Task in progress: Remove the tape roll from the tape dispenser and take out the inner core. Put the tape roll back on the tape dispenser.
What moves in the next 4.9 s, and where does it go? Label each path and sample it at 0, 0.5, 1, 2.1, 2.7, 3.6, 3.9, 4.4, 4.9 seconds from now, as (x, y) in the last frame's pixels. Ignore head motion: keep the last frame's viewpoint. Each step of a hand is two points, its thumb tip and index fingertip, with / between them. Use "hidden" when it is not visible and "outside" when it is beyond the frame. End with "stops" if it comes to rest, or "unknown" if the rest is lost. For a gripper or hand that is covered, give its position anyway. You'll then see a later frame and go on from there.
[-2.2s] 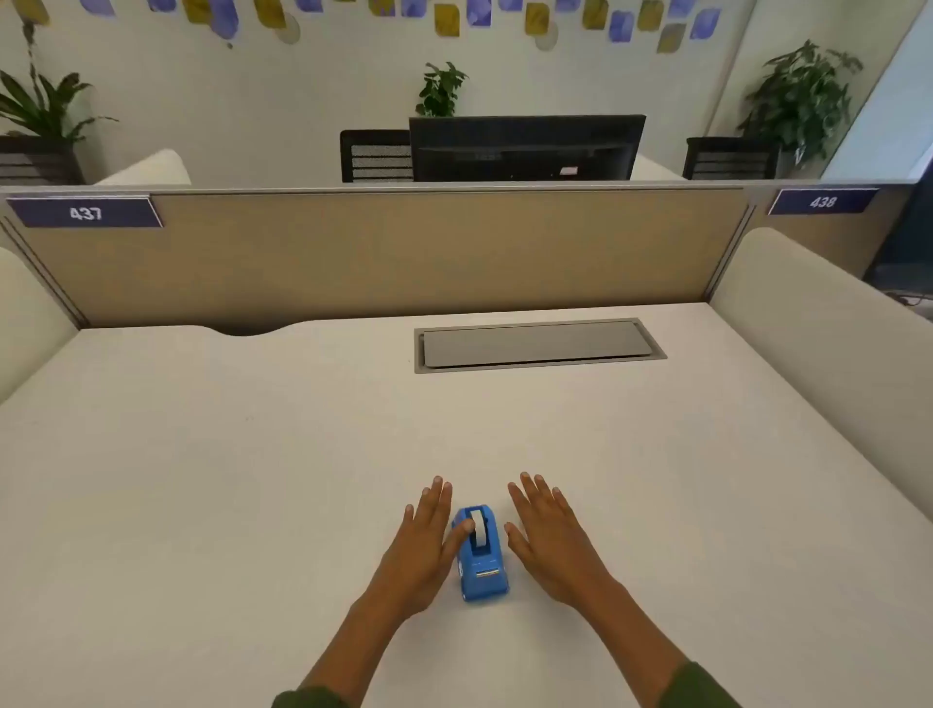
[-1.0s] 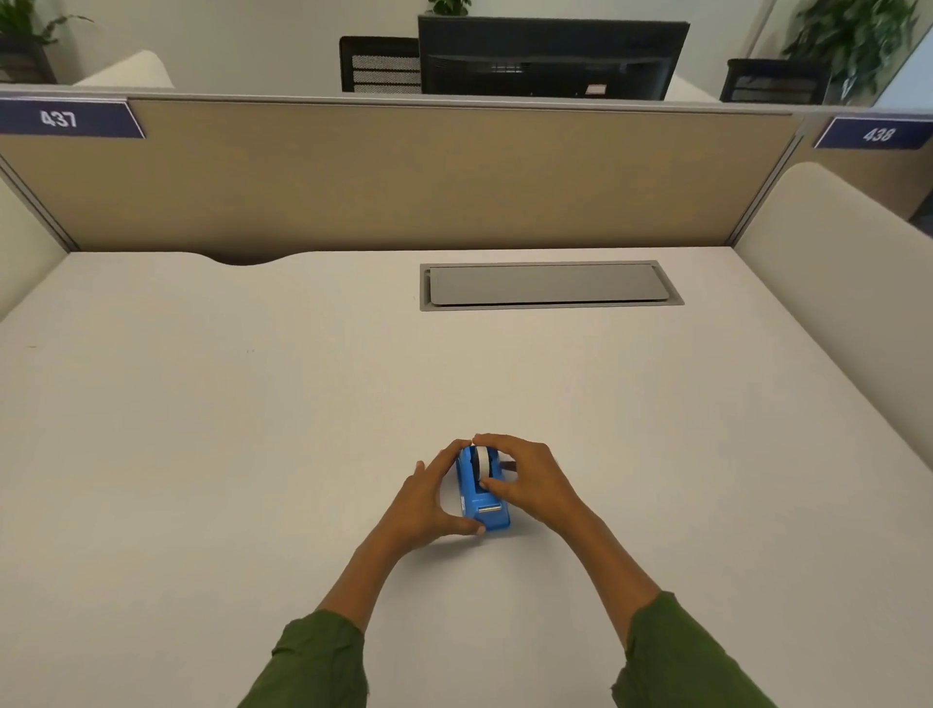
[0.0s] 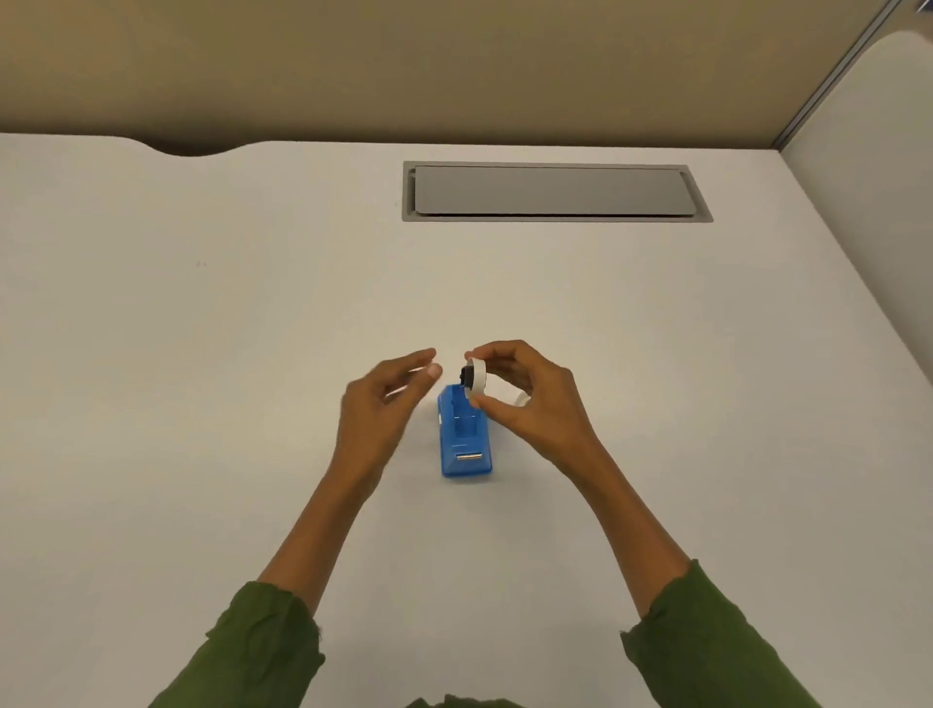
small white tape roll: (478, 377) (467, 369) (484, 353) (463, 340) stops
black inner core: (466, 377) (456, 368) (444, 357) (469, 364) (483, 370) (482, 380) (478, 385) (485, 393) (469, 398)
clear tape roll: (523, 401) (523, 401) (523, 401) (536, 408) (503, 377) (475, 385) (469, 391) (477, 397) (462, 401)
left hand: (442, 371)/(435, 345) (457, 371)/(457, 355) (432, 362)/(436, 348) (459, 373)/(457, 354) (475, 381)/(473, 358) (465, 393)/(466, 367) (463, 398)/(462, 374) (451, 423)/(441, 370) (475, 477)/(445, 369)
right hand: (472, 399)/(477, 355) (466, 395)/(461, 347) (481, 380)/(476, 335) (519, 429)/(518, 375) (496, 409)/(504, 347) (479, 419)/(480, 347) (484, 404)/(486, 366) (488, 408)/(486, 385) (469, 408)/(469, 386)

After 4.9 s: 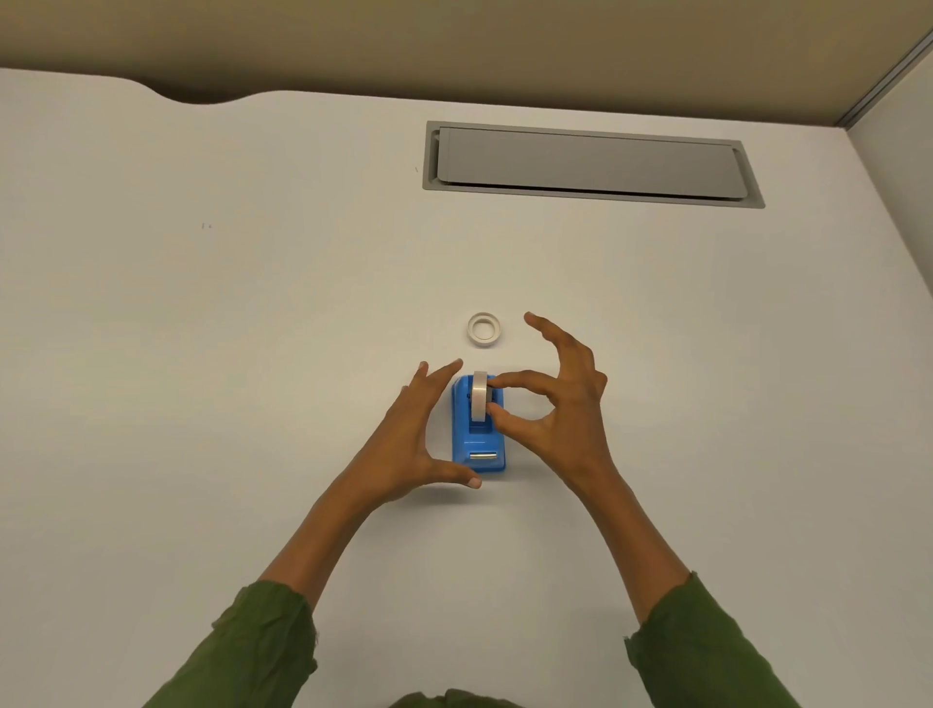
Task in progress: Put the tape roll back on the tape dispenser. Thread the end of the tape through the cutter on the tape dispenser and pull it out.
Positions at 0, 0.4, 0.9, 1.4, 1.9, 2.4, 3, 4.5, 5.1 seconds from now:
left hand: (488, 478)/(463, 360) (484, 472)/(466, 365) (485, 470)/(463, 364) (487, 467)/(459, 360) (488, 444)/(462, 353) (484, 425)/(472, 361) stops
right hand: (486, 405)/(487, 381) (488, 407)/(486, 387) (485, 405)/(494, 361) (514, 398)/(519, 362) (471, 425)/(477, 388) (480, 382)/(475, 371) (476, 389)/(479, 372) stops

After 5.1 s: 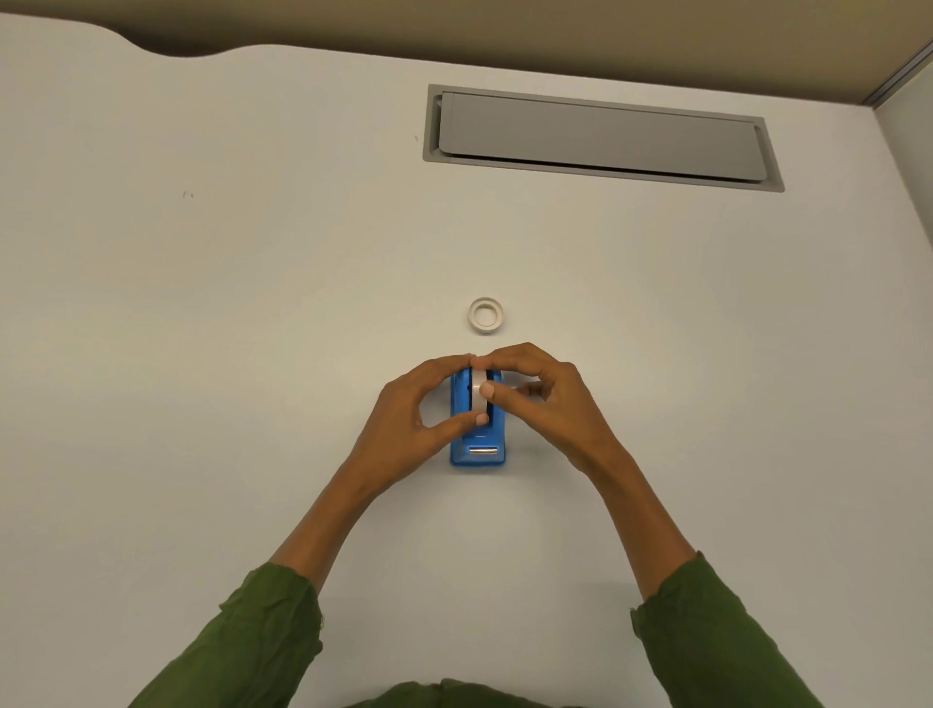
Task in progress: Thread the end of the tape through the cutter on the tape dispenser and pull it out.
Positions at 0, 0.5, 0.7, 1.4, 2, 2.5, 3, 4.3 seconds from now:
right hand: (482, 384)/(477, 361) (484, 372)/(481, 362) (486, 366)/(481, 360) (484, 363)/(482, 360) (481, 377)/(482, 361) (477, 392)/(480, 362) stops

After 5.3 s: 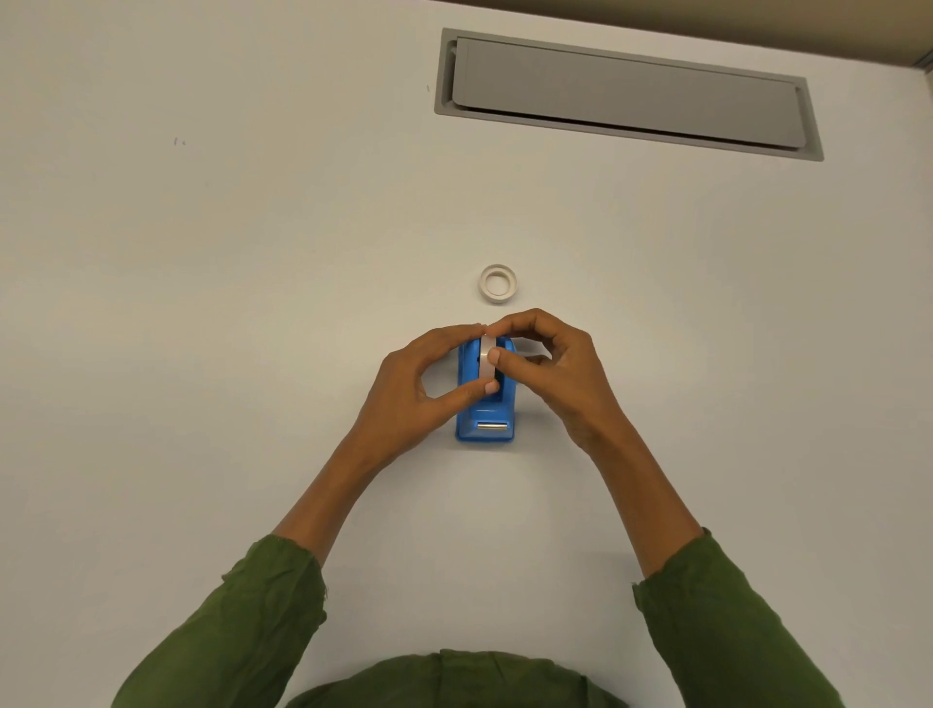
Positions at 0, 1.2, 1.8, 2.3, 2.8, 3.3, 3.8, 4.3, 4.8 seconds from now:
right hand: (492, 351)/(493, 333) (496, 336)/(490, 331) (499, 339)/(494, 334) (486, 379)/(488, 338) (487, 357)/(490, 334) (497, 328)/(497, 322) (514, 360)/(496, 344) (497, 344)/(496, 337) (486, 363)/(489, 337)

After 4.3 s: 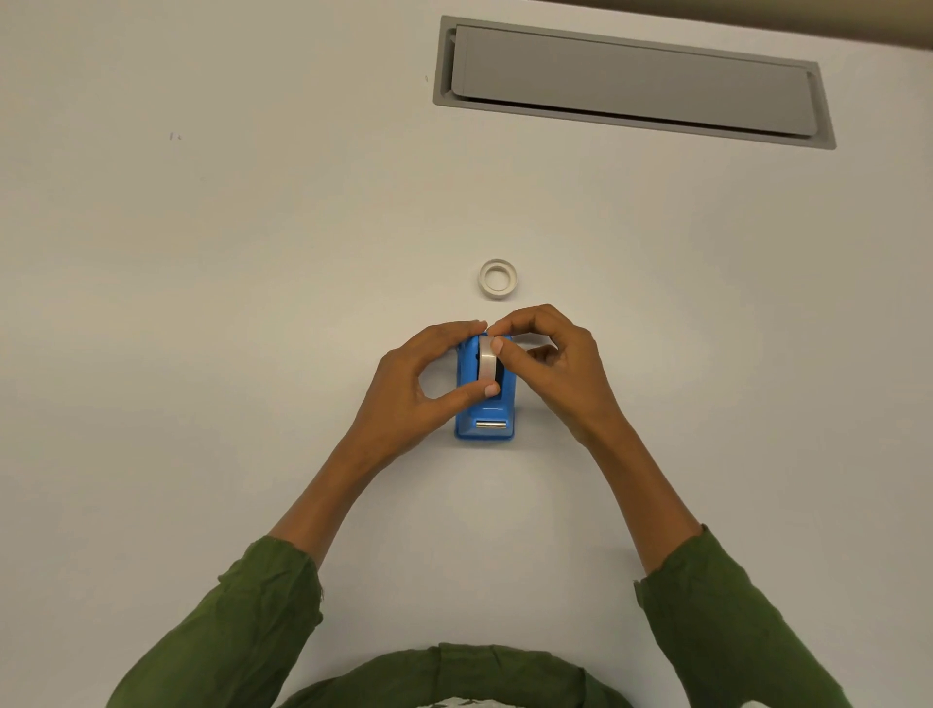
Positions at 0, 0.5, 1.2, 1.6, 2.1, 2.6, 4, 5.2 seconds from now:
right hand: (496, 341)/(496, 333) (485, 360)/(489, 334) (489, 339)/(492, 338) (491, 352)/(487, 332) (496, 363)/(487, 339) (497, 361)/(493, 342) (495, 351)/(491, 339) (502, 369)/(495, 346)

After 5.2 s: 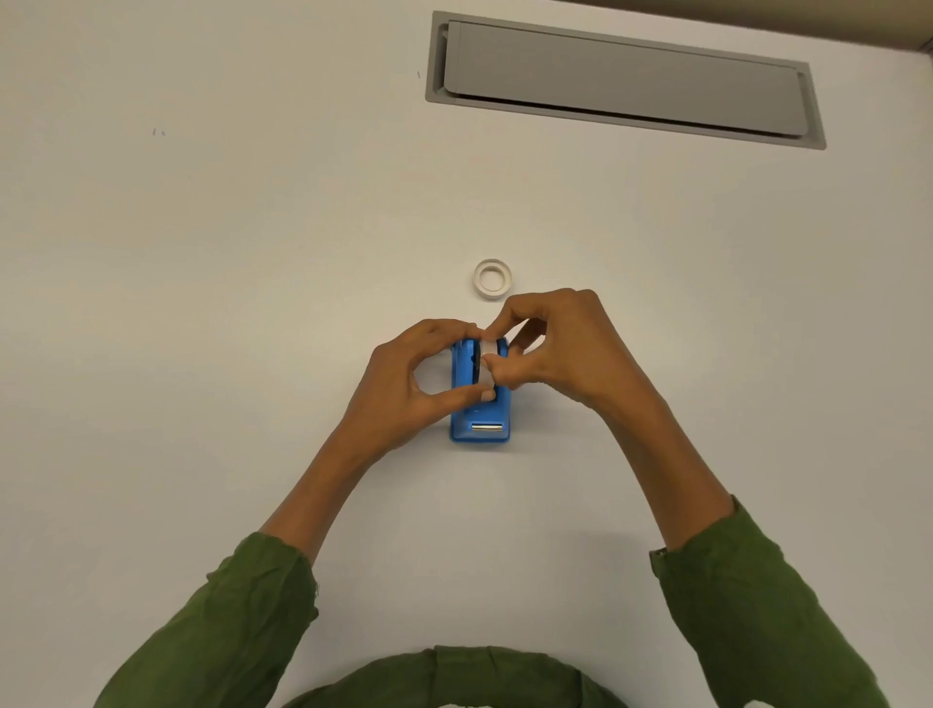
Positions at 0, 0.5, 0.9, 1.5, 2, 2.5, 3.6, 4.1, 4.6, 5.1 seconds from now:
right hand: (497, 371)/(491, 348) (492, 365)/(490, 346) (491, 354)/(493, 343) (484, 359)/(490, 340) (480, 328)/(487, 332) (480, 334)/(489, 333) (495, 360)/(489, 347) (496, 371)/(487, 348) (488, 355)/(485, 343) (484, 363)/(492, 336)

